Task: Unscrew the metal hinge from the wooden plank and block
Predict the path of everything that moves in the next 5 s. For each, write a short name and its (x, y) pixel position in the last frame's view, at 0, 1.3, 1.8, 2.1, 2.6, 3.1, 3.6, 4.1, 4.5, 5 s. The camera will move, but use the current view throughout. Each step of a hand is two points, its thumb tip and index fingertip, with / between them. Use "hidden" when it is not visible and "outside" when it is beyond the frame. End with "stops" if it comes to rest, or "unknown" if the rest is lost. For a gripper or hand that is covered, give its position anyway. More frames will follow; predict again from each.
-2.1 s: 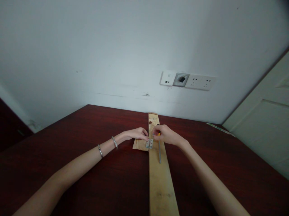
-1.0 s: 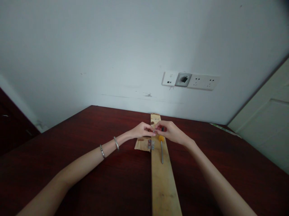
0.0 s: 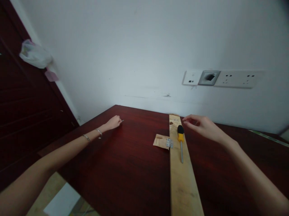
yellow and black screwdriver: (181, 139) (181, 139) (181, 138) (186, 132) (188, 120) (183, 121) (181, 122) stops
left hand: (121, 122)/(120, 126) (135, 119)/(135, 112) (163, 154)/(170, 139) (163, 151)/(166, 140) stops
right hand: (185, 123)/(182, 123) (179, 129)/(184, 121) (178, 133)/(180, 128) (181, 124)/(185, 118) (186, 117)/(198, 101) (180, 120)/(190, 103) (177, 122)/(186, 105) stops

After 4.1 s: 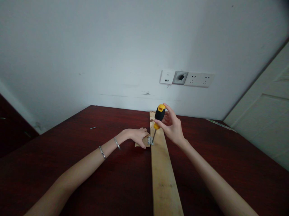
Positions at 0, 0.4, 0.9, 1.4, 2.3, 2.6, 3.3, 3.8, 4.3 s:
right hand: (156, 122)/(162, 104) (157, 120)/(164, 103) (157, 120)/(163, 103) (156, 123)/(154, 108) (158, 120)/(156, 106) (159, 121)/(157, 105) (158, 120)/(155, 108) (160, 120)/(158, 106) (157, 122)/(155, 107)

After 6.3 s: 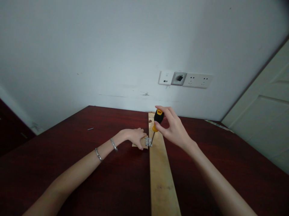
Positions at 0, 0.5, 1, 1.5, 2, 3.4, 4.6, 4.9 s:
yellow and black screwdriver: (156, 125) (154, 126) (154, 126) (156, 125) (156, 125) (166, 119) stops
right hand: (157, 123)/(155, 108) (153, 123)/(154, 110) (155, 122)/(152, 110) (157, 121)/(154, 108) (155, 122)/(154, 106) (168, 115)/(172, 98) (168, 115)/(170, 100) (168, 116)/(170, 100)

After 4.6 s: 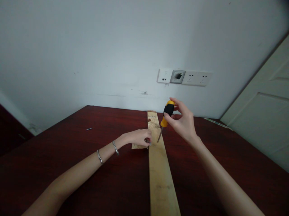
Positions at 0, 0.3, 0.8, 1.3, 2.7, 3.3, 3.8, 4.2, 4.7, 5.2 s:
small wooden block with metal hinge: (140, 146) (140, 146) (140, 146) (140, 146) (140, 146) (140, 146) (140, 146) (140, 146) (142, 143) (141, 140)
silver screw: (150, 143) (150, 143) (151, 143) (151, 143) hidden hidden (87, 138) stops
left hand: (148, 145)/(150, 146) (149, 144)/(150, 146) (149, 145)/(148, 145) (149, 144)/(149, 144) (88, 135)/(89, 136) (87, 137)/(87, 140) (104, 129)/(105, 127) (137, 153)/(143, 133) (142, 156)/(144, 139) (142, 151)/(144, 136)
right hand: (167, 115)/(169, 99) (166, 115)/(168, 99) (166, 115)/(168, 99) (166, 115)/(168, 100) (166, 113)/(170, 97) (167, 113)/(172, 98) (168, 113)/(174, 95) (170, 111)/(176, 94) stops

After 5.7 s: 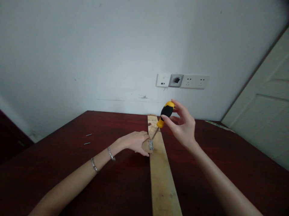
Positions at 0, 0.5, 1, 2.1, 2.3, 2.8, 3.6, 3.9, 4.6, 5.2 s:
right hand: (164, 117)/(170, 101) (162, 119)/(167, 102) (161, 120)/(165, 102) (160, 122)/(164, 104) (161, 123)/(164, 104) (162, 122)/(161, 107) (157, 120)/(161, 105) (158, 120)/(162, 105) (160, 120)/(164, 102) (157, 121)/(161, 105)

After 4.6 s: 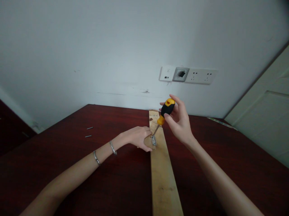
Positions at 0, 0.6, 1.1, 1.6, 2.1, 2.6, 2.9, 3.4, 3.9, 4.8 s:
yellow and black screwdriver: (163, 117) (161, 117) (161, 117) (162, 117) (161, 117) (160, 117) (161, 117) (162, 116) (169, 113) (161, 141)
small wooden block with metal hinge: (148, 142) (148, 142) (147, 141) (149, 143) (148, 141) (148, 142) (148, 142) (148, 142) (148, 141) (145, 134)
left hand: (151, 152)/(152, 138) (150, 152)/(152, 138) (150, 151)/(152, 137) (151, 153)/(152, 138) (151, 151)/(152, 138) (151, 151)/(153, 138) (151, 151)/(154, 137) (151, 152)/(154, 137) (151, 151)/(154, 137) (147, 144)/(150, 128)
right hand: (163, 115)/(169, 96) (160, 116)/(165, 99) (160, 116)/(164, 98) (163, 114)/(165, 95) (161, 114)/(165, 96) (159, 115)/(165, 96) (161, 115)/(167, 96) (162, 114)/(170, 94) (168, 112)/(179, 89) (155, 134)/(157, 127)

